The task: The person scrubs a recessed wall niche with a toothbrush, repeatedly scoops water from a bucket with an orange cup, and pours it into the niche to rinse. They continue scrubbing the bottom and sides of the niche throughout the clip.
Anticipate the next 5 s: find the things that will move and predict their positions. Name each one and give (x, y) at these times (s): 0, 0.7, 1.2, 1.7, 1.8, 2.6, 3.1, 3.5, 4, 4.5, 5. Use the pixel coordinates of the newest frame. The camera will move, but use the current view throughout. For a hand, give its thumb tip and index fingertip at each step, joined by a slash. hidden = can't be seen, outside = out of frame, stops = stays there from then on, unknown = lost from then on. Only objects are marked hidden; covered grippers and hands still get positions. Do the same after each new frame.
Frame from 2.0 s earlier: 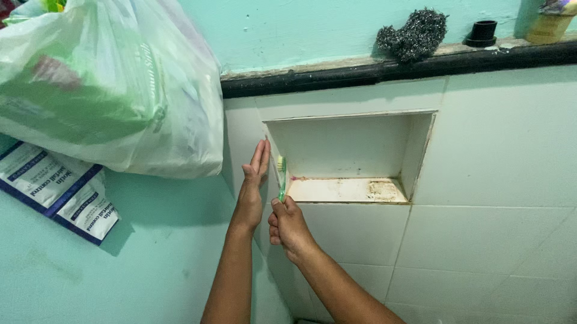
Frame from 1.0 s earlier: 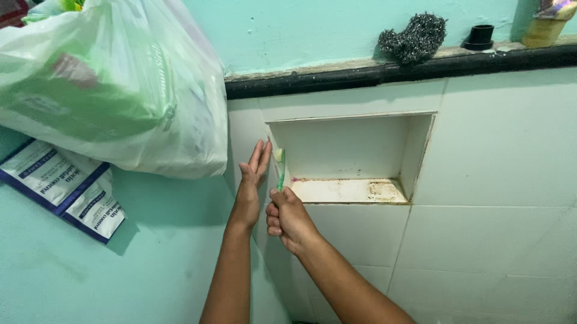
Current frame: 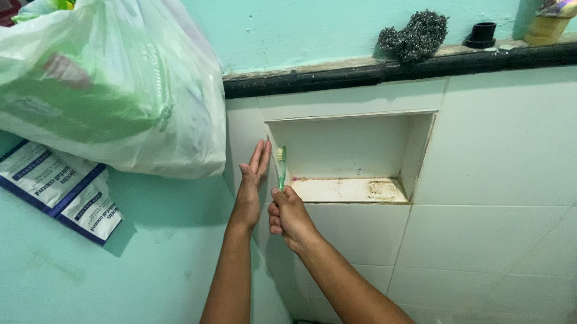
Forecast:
green toothbrush: (281, 181) (292, 202) (300, 204) (304, 199) (302, 200) (311, 230) (431, 318) outside outside outside (483, 293)
left hand: (244, 166)/(259, 140) (242, 167)/(262, 141) (246, 170)/(261, 141) (247, 171)/(266, 143) (250, 172)/(268, 145) (278, 197)/(291, 174) (363, 255)/(373, 258) (419, 299)/(437, 319) outside outside (388, 245)/(412, 250)
right hand: (275, 190)/(274, 197) (286, 209)/(286, 217) (302, 216)/(304, 218) (305, 205)/(310, 215) (301, 207)/(308, 214) (315, 240)/(319, 247) outside outside outside outside (467, 293)/(454, 295)

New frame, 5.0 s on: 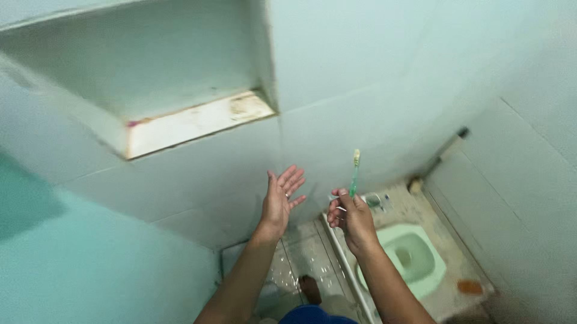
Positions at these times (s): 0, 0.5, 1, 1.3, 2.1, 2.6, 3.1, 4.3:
green toothbrush: (354, 184) (259, 141) (218, 140) (193, 156) (182, 145) (177, 150) (210, 138) (203, 158)
left hand: (269, 173)/(294, 167) (123, 163)/(170, 126) (118, 146)/(126, 125) (144, 154)/(134, 140) (139, 173)/(127, 161) (145, 177)/(127, 163) (167, 165)/(151, 151) (165, 171)/(147, 157)
right hand: (343, 190)/(334, 194) (266, 152)/(245, 164) (222, 154)/(227, 142) (200, 170)/(189, 147) (189, 156)/(184, 135) (190, 163)/(182, 143) (219, 151)/(211, 129) (216, 178)/(206, 152)

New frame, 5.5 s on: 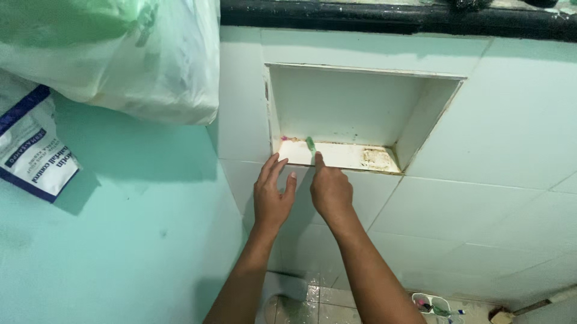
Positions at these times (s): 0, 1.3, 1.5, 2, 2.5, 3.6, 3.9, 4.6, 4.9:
green toothbrush: (316, 160) (336, 163) (320, 163) (306, 174) (318, 173) (303, 160) (292, 156) (292, 177) (302, 183)
left hand: (293, 174)/(285, 160) (293, 174)/(287, 160) (289, 173)/(282, 160) (288, 172)/(281, 158) (287, 172)/(280, 159) (283, 174)/(278, 161) (282, 175)/(277, 163) (282, 180)/(276, 167) (288, 187)/(293, 181)
right hand: (320, 176)/(321, 154) (344, 181)/(342, 156) (327, 180)/(327, 158) (310, 189)/(307, 167) (323, 189)/(319, 167) (307, 175)/(306, 153) (291, 174)/(297, 152) (295, 184)/(293, 170) (304, 192)/(306, 179)

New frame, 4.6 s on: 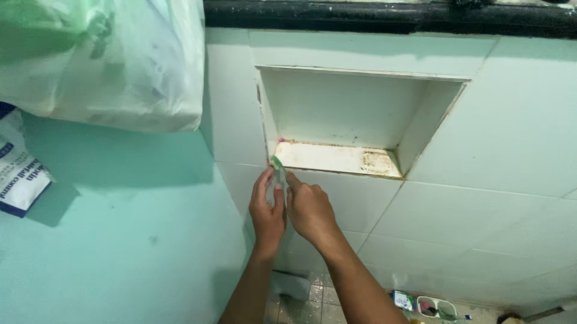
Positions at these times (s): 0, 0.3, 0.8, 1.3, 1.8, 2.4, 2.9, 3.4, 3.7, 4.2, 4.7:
green toothbrush: (288, 182) (298, 189) (333, 198) (371, 250) (431, 303) outside outside outside outside outside outside
left hand: (278, 185)/(271, 170) (284, 192)/(291, 185) (336, 194)/(340, 198) (376, 240)/(369, 238) (443, 294)/(434, 291) outside outside outside outside outside outside
right hand: (290, 190)/(289, 175) (299, 198)/(302, 184) (345, 216)/(338, 218) (418, 265)/(402, 268) outside outside outside outside outside outside outside

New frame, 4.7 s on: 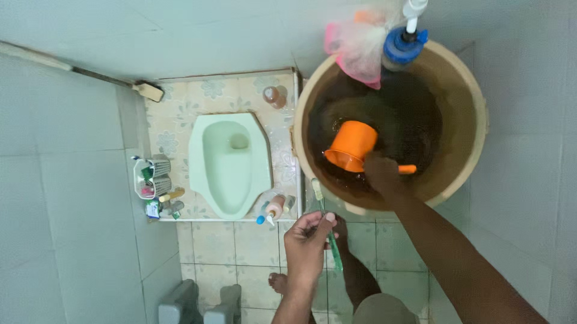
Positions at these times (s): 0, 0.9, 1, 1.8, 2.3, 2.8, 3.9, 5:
green toothbrush: (328, 225) outside outside outside hidden hidden outside outside
orange plastic dipper cup with handle: (352, 147) (324, 250) (285, 286) outside hidden hidden hidden hidden
left hand: (330, 217)/(329, 215) outside outside outside unknown
right hand: (371, 170)/(373, 166) (365, 252)/(380, 253) (338, 277)/(348, 268) outside unknown

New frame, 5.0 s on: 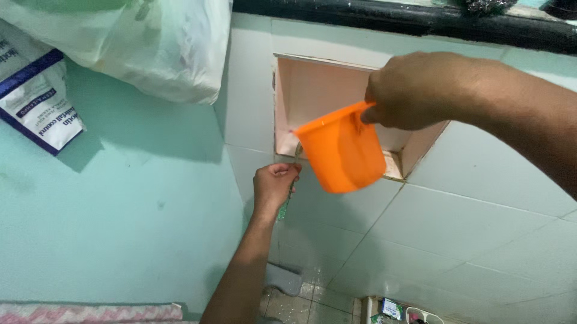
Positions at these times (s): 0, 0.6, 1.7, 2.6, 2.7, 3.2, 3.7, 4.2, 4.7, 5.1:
green toothbrush: (291, 183) (286, 185) (301, 209) (327, 250) (324, 253) (339, 254) (328, 178) (304, 151) (285, 137) (318, 195)
orange plastic dipper cup with handle: (343, 148) (328, 130) (368, 213) (317, 226) (315, 228) (298, 237) (281, 218) (265, 213) (264, 230) (259, 213)
left hand: (300, 166)/(297, 172) (295, 169)/(291, 174) (305, 194)/(304, 194) (313, 264)/(323, 276) (313, 261)/(334, 274) (309, 264)/(324, 269) (289, 240)/(302, 253) (270, 238)/(281, 254) (273, 254)/(278, 267) (271, 239)/(269, 254)
right hand: (369, 120)/(383, 110) (359, 105)/(378, 97) (407, 246)/(420, 223) (325, 286)/(323, 289) (320, 289)/(318, 291) (345, 285)/(337, 276) (338, 195)/(324, 198) (303, 161)/(296, 160) (276, 145)/(273, 150) (321, 198)/(310, 204)

